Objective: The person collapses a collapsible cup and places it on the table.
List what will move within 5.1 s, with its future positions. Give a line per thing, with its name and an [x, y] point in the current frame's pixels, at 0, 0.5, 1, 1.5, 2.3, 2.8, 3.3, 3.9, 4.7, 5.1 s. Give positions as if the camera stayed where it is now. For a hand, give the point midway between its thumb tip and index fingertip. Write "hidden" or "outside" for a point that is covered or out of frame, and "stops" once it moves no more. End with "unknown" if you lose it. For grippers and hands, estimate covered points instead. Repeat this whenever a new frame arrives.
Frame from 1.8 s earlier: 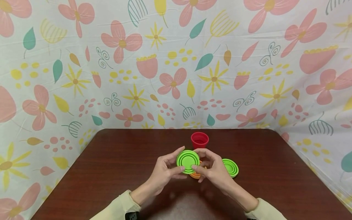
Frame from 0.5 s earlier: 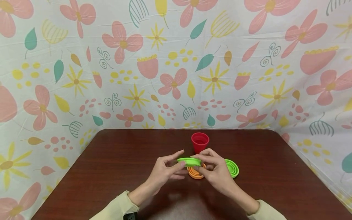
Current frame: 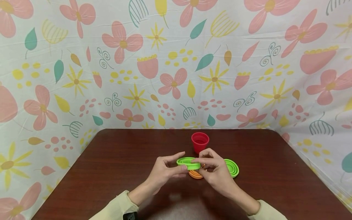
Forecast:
green collapsible cup: [188, 163] [187, 162] [186, 161] [181, 159] [165, 151] [159, 151] [156, 152] [154, 153] stops
left hand: [192, 160] [191, 160] [189, 160] [185, 158] [165, 149] [157, 151] [155, 150] stops
right hand: [199, 165] [197, 161] [194, 160] [189, 158] [172, 150] [166, 150] [162, 152] [161, 153] [163, 155] [163, 155]

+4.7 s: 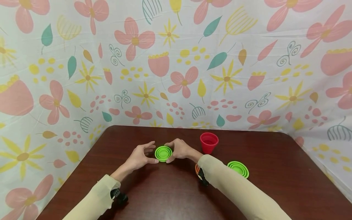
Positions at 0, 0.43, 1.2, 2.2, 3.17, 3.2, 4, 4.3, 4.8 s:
left hand: [162, 151] [162, 151] [174, 150] [198, 164] [208, 146] [208, 146] stops
right hand: [171, 154] [171, 154] [179, 157] [220, 169] [228, 147] [228, 146] [219, 143] stops

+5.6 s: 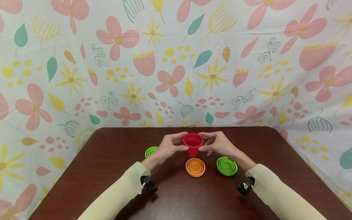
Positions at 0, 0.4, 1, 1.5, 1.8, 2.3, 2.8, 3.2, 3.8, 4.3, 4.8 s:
red collapsible cup: [193, 144] [190, 149] [187, 159] [187, 166] [186, 170] [187, 176] stops
left hand: [195, 140] [191, 145] [188, 155] [187, 161] [187, 164] [186, 167] stops
right hand: [203, 142] [200, 148] [198, 155] [198, 162] [198, 165] [198, 166] [199, 168] [200, 171] [198, 167] stops

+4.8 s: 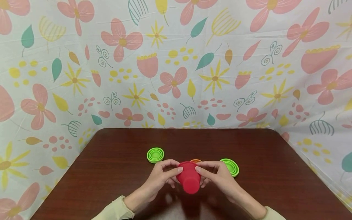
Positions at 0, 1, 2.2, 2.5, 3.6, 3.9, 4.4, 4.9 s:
red collapsible cup: [189, 176] [189, 175] [187, 170] [188, 169] [187, 166] [190, 166] stops
left hand: [188, 168] [188, 169] [187, 164] [188, 163] [186, 162] [189, 162] stops

